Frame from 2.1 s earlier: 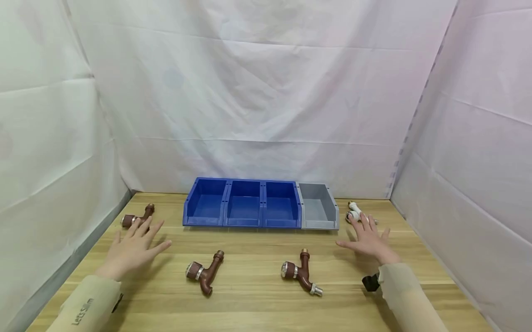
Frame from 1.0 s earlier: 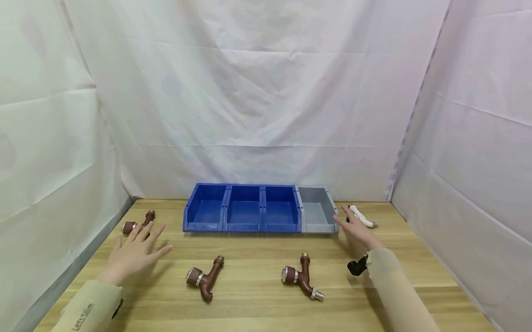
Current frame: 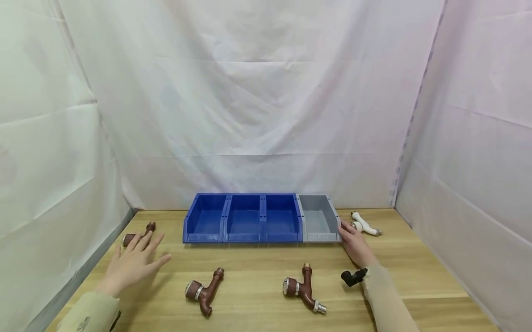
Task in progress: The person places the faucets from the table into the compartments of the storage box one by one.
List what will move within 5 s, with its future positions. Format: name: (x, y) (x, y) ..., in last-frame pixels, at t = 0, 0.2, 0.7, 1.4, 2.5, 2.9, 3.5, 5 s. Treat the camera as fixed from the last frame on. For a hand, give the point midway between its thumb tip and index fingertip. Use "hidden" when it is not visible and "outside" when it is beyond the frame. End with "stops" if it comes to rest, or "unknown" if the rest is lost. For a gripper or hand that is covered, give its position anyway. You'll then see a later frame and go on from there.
left hand: (165, 244) (167, 245) (168, 247) (159, 241) (154, 239) stops

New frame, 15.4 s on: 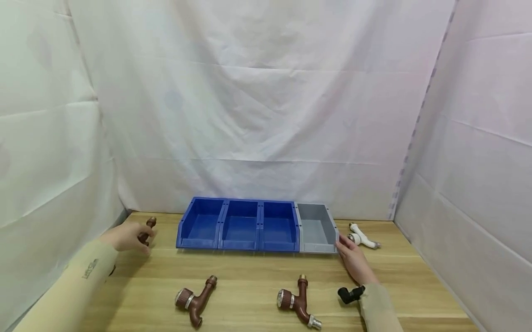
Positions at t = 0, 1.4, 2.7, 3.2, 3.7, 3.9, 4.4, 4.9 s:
brown faucet: (145, 231) (147, 229) (152, 222) (152, 217) (150, 215) (149, 215) (151, 212) (154, 211)
left hand: (149, 246) (150, 244) (156, 238) (157, 232) (154, 231) (153, 230) (157, 227) (160, 226)

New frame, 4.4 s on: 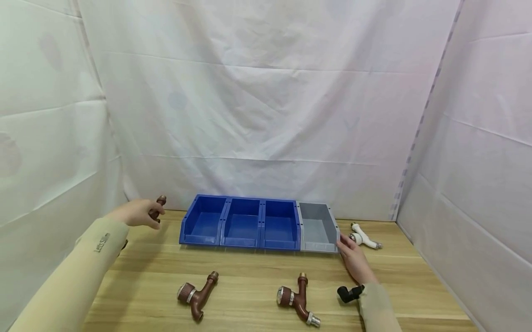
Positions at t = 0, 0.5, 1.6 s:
brown faucet: (155, 208) (158, 207) (166, 204)

